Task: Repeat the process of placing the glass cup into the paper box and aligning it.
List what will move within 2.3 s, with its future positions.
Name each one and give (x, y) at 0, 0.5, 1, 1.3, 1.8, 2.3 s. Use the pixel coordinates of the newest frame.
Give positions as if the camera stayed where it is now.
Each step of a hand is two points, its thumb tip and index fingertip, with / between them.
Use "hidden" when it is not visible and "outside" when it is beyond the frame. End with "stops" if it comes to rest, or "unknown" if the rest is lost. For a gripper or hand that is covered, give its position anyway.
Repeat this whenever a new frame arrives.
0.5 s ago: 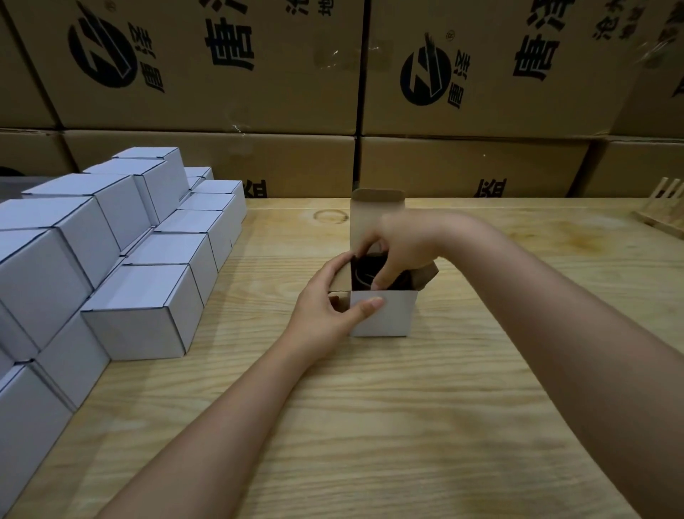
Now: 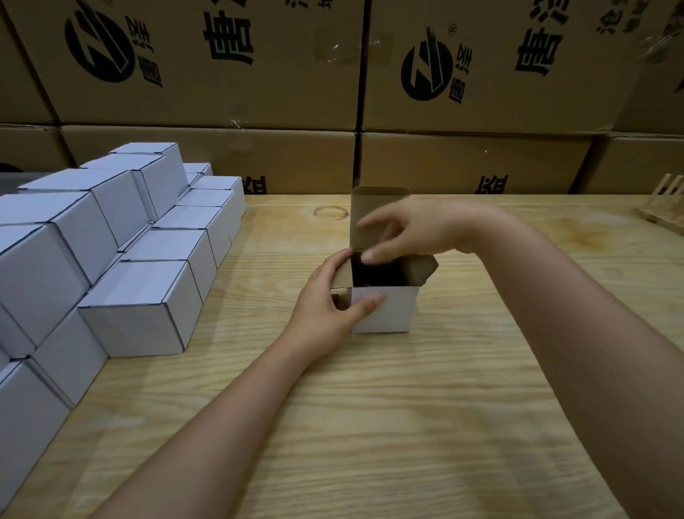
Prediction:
left hand: (379, 294)/(353, 245) (376, 291)/(327, 260) (374, 288)/(363, 262) (370, 290)/(330, 267) (372, 281)/(340, 257) (354, 273)/(348, 263)
right hand: (357, 254)/(353, 226) (394, 263)/(384, 237) (391, 255)/(396, 227) (383, 262)/(392, 253) (382, 279)/(387, 269) (385, 288)/(380, 273)

